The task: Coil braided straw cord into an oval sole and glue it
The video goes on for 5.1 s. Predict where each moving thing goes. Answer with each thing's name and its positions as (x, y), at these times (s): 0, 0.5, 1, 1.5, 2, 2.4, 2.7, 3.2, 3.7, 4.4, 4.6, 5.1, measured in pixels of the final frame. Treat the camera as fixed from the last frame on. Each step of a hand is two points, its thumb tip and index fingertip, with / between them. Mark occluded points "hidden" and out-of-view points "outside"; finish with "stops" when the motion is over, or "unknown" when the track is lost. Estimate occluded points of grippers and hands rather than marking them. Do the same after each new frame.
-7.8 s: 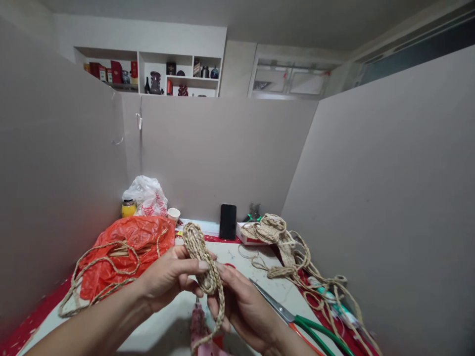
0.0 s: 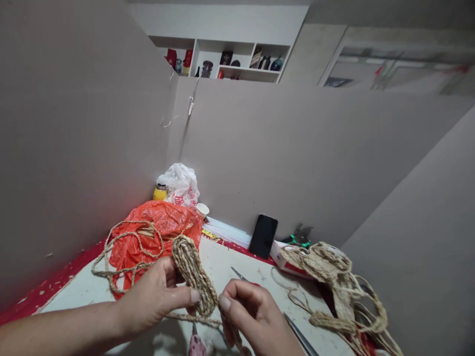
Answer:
oval coil of braided straw cord: (194, 275) (195, 273) (207, 265) (216, 255) (217, 253) (222, 241) (229, 237) (235, 229) (257, 252) (273, 263) (231, 299) (218, 298)
left hand: (206, 296)/(202, 285) (208, 291)/(204, 282) (221, 279)/(215, 274) (229, 266)/(223, 264) (232, 263)/(228, 258) (238, 252)/(234, 244) (245, 249)/(240, 243) (257, 246)/(241, 230) (285, 275)/(262, 255) (199, 247)/(196, 238) (238, 273)/(240, 243) (248, 281)/(241, 272)
right hand: (214, 293)/(226, 316) (216, 286)/(203, 303) (232, 283)/(218, 327) (247, 287)/(238, 313) (249, 283)/(231, 310) (253, 271)/(229, 299) (265, 276)/(240, 288) (274, 277)/(244, 284) (286, 299)/(260, 287) (309, 270)/(293, 281) (255, 286)/(248, 304) (239, 288)/(235, 301)

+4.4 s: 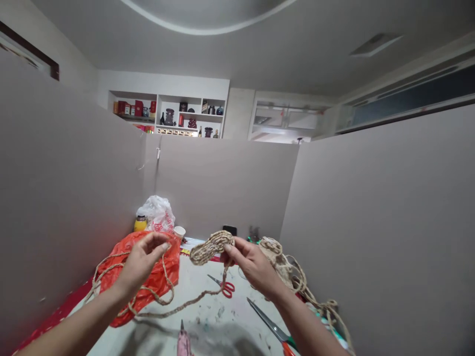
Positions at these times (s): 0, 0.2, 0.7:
oval coil of braided straw cord: (212, 247) (191, 269) (189, 278)
left hand: (174, 248)/(172, 245) (191, 252)/(194, 240) (203, 263)/(200, 260)
right hand: (223, 244)/(222, 255) (203, 260)/(202, 273) (200, 269)/(200, 279)

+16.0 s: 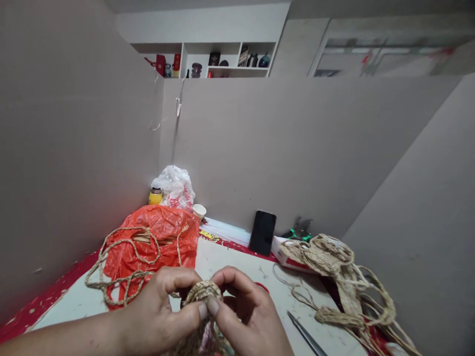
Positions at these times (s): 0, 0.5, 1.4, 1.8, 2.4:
oval coil of braided straw cord: (197, 321) (202, 328) (198, 301) (196, 302) (201, 275)
left hand: (212, 305)/(213, 318) (208, 301)/(204, 325) (204, 282)/(203, 277) (204, 282)/(204, 277) (201, 268)/(210, 260)
right hand: (207, 297)/(210, 294) (207, 301)/(213, 301) (211, 287)/(211, 288) (210, 288)/(209, 288) (209, 280)/(211, 265)

